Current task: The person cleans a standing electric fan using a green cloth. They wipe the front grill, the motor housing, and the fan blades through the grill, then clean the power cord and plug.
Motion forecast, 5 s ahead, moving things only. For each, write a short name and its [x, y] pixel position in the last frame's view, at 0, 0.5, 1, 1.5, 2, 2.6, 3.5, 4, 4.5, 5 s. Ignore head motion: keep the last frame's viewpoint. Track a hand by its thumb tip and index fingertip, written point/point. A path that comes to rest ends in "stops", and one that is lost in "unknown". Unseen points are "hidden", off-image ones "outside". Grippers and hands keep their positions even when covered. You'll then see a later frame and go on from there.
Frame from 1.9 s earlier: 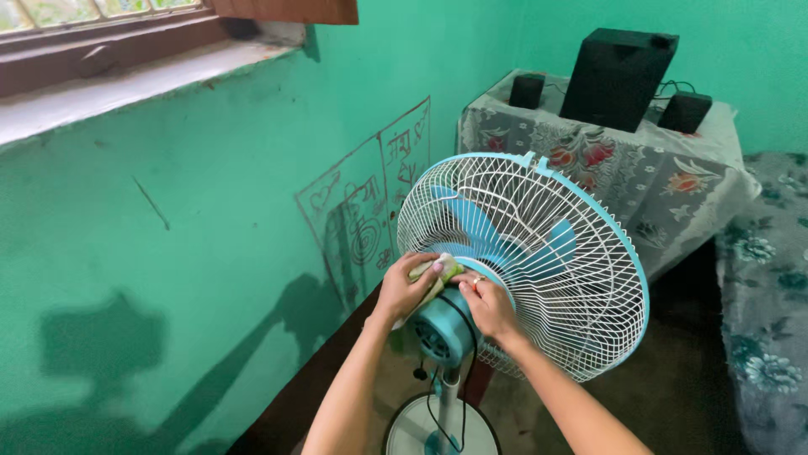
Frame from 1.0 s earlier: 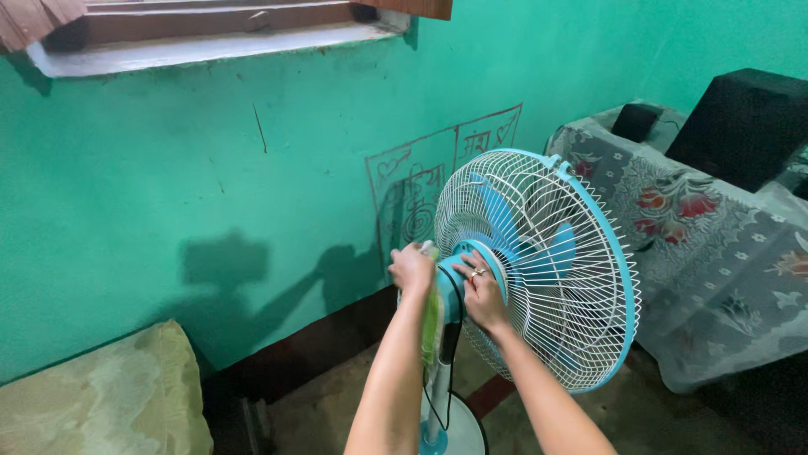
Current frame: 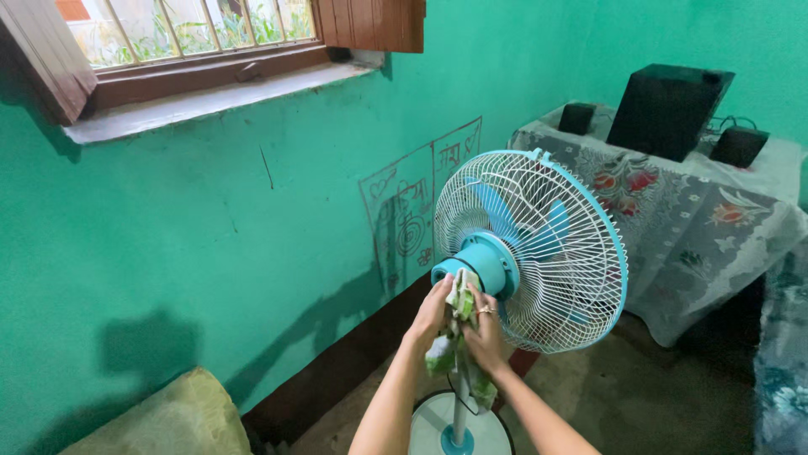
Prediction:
green and white cloth: [460, 326] [502, 268] [474, 256] [490, 275] [491, 333] [463, 260] [464, 340] [458, 348] [477, 373] [467, 362]
black power cord with plug: [457, 385] [457, 385] [457, 385] [457, 385] [457, 385] [457, 385] [457, 385] [457, 385] [467, 310] [445, 330]
left hand: [451, 278]/[458, 280] [464, 268]/[449, 249] [460, 266]/[450, 264] [458, 262]/[451, 262] [459, 268]/[458, 261] [459, 273]/[442, 248] [460, 270]/[464, 263] [460, 270]/[461, 260] [458, 266]/[452, 265] [435, 280]/[430, 271]
right hand: [465, 320]/[474, 281] [515, 268]/[516, 243] [465, 267]/[474, 250] [480, 289]/[490, 270] [496, 317]/[501, 301] [464, 274]/[463, 261] [501, 303]/[481, 298] [495, 314]/[481, 305] [487, 312]/[478, 315] [462, 323]/[472, 319]

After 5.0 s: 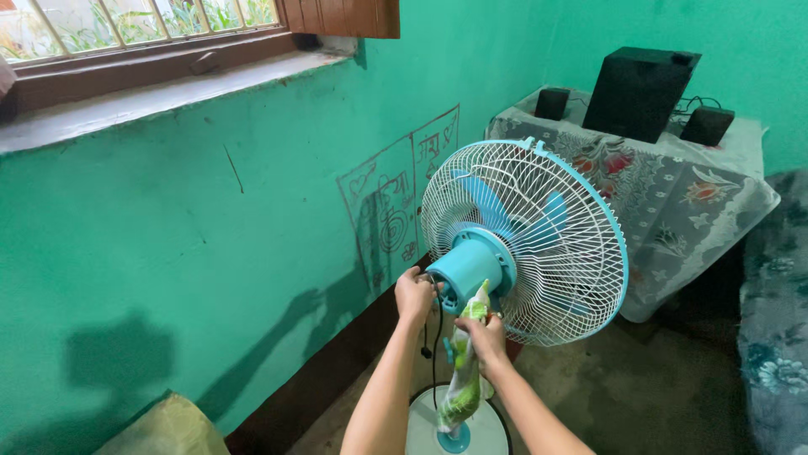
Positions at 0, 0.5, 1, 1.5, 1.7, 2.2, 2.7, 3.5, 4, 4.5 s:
green and white cloth: [466, 360] [423, 374] [413, 377] [438, 371] [436, 352] [415, 371] [460, 308] [460, 307] [462, 314] [460, 319]
black power cord with plug: [438, 326] [409, 365] [348, 388] [400, 345] [411, 390] [361, 390] [408, 336] [455, 348] [463, 368] [478, 358]
left hand: [424, 277]/[417, 266] [421, 338]/[425, 332] [327, 294]/[346, 292] [408, 316]/[415, 309] [421, 341]/[420, 334] [361, 294]/[363, 286] [419, 269]/[427, 271] [441, 288]/[436, 282] [442, 280]/[440, 269] [441, 293]/[437, 273]
right hand: [458, 320]/[467, 314] [422, 297]/[416, 301] [396, 355]/[390, 351] [448, 294]/[426, 309] [428, 290]/[425, 286] [392, 358]/[391, 348] [468, 264]/[464, 257] [450, 255]/[444, 262] [457, 272]/[456, 250] [460, 273]/[455, 257]

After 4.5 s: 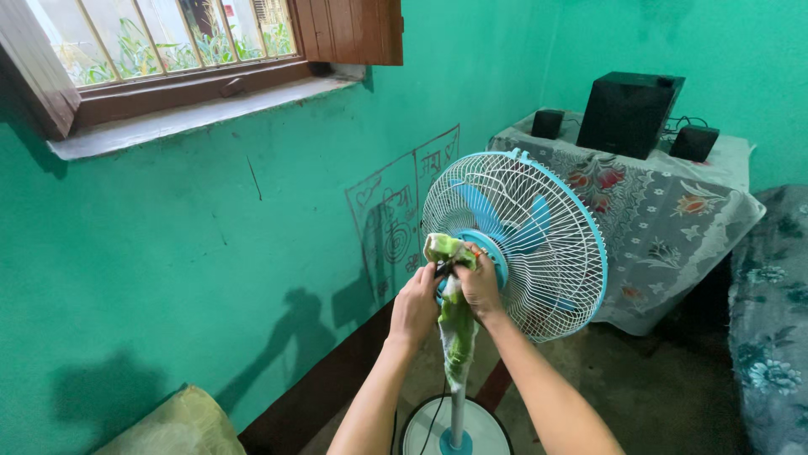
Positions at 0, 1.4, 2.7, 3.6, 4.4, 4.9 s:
green and white cloth: [454, 306] [459, 336] [463, 298] [463, 318] [472, 316] [441, 318]
black power cord with plug: [442, 269] [435, 281] [441, 253] [443, 241] [430, 271] [419, 250]
left hand: [437, 281]/[433, 263] [427, 293]/[425, 272] [436, 256]/[437, 237] [450, 239]/[452, 233] [413, 245]/[428, 238] [404, 242]/[422, 235]
right hand: [455, 265]/[450, 251] [456, 263]/[452, 263] [471, 246]/[461, 242] [450, 259]/[450, 255] [478, 259]/[466, 257] [434, 279]/[429, 276]

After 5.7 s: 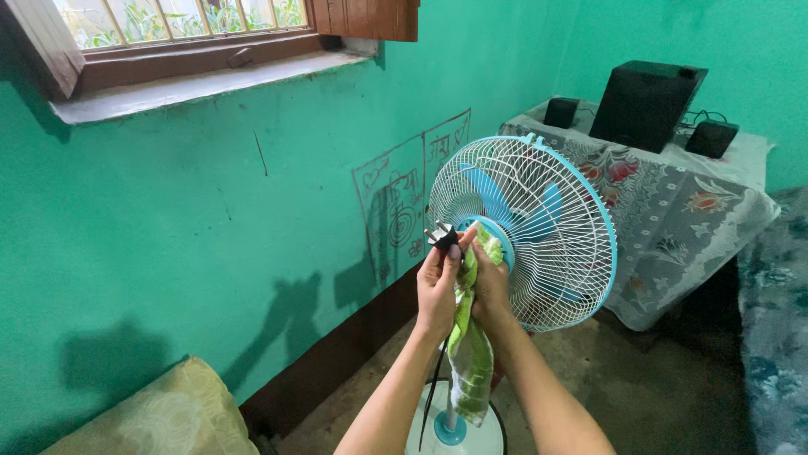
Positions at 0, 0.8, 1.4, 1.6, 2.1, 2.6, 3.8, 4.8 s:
green and white cloth: [471, 322] [466, 313] [464, 326] [474, 312] [457, 300] [473, 314] [478, 325] [473, 326]
black power cord with plug: [446, 245] [424, 242] [439, 283] [451, 266] [401, 228] [427, 249] [425, 262] [402, 255]
left hand: [452, 250]/[462, 237] [445, 246]/[449, 230] [452, 266]/[459, 244] [439, 249]/[443, 236] [417, 226]/[424, 216] [449, 252]/[457, 239] [450, 259]/[453, 246] [414, 253]/[426, 255]
right hand: [477, 243]/[467, 242] [451, 262]/[446, 256] [460, 246]/[456, 239] [466, 242]/[456, 238] [445, 259]/[437, 256] [463, 261]/[458, 254] [459, 257]/[455, 248] [449, 288]/[442, 280]

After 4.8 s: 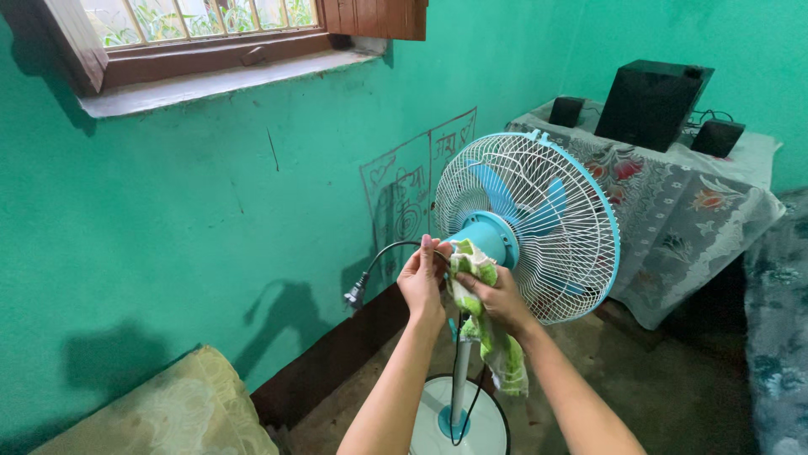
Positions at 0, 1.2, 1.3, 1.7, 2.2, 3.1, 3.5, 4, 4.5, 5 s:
black power cord with plug: [414, 244] [427, 244] [436, 244] [431, 250] [427, 266] [434, 258] [434, 251] [430, 250] [427, 268] [443, 259]
left hand: [425, 242]/[437, 244] [441, 245]/[450, 236] [457, 252]/[457, 237] [460, 253]/[467, 246] [447, 255]/[450, 250] [459, 253]/[459, 241] [416, 232]/[425, 241] [454, 252]/[465, 247] [460, 254]/[466, 240] [422, 243]/[435, 242]
right hand: [459, 276]/[453, 269] [472, 272]/[466, 267] [471, 270]/[465, 264] [469, 260]/[464, 253] [466, 252]/[457, 248] [469, 248]/[462, 244] [459, 273]/[452, 265] [467, 269]/[460, 263] [468, 260]/[464, 253] [468, 280]/[461, 271]

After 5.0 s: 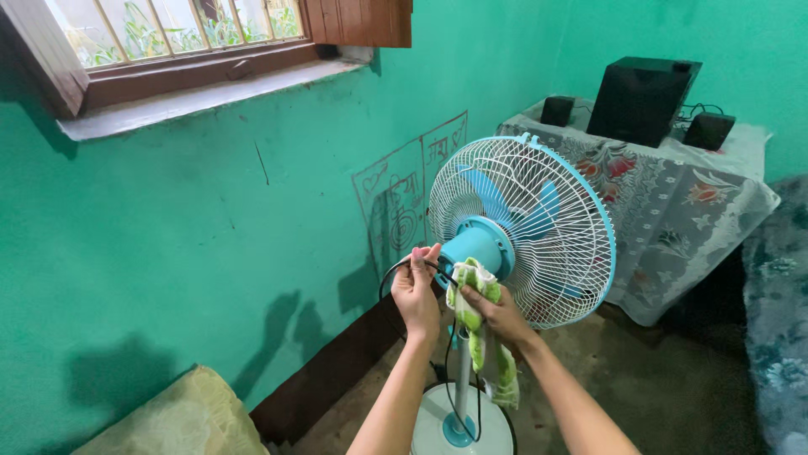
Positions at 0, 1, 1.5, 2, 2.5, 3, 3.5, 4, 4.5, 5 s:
green and white cloth: [481, 326] [480, 330] [485, 337] [506, 329] [509, 331] [512, 326] [489, 334] [509, 334] [501, 327] [496, 334]
black power cord with plug: [437, 268] [437, 282] [431, 273] [455, 280] [463, 290] [460, 283] [440, 370] [457, 280] [457, 290] [459, 311]
left hand: [415, 253]/[429, 250] [459, 272]/[461, 261] [400, 251]/[415, 253] [460, 277]/[443, 257] [463, 297]/[465, 283] [448, 295]/[452, 281] [457, 279]/[460, 272] [439, 277]/[441, 270] [457, 280]/[463, 271] [459, 289]/[466, 283]
right hand: [464, 288]/[456, 279] [469, 261]/[462, 257] [459, 300]/[449, 289] [477, 282]/[466, 270] [483, 291]/[473, 286] [481, 293]/[476, 285] [473, 267]/[470, 272] [483, 295]/[477, 294] [475, 283]/[468, 278] [480, 269]/[476, 273]

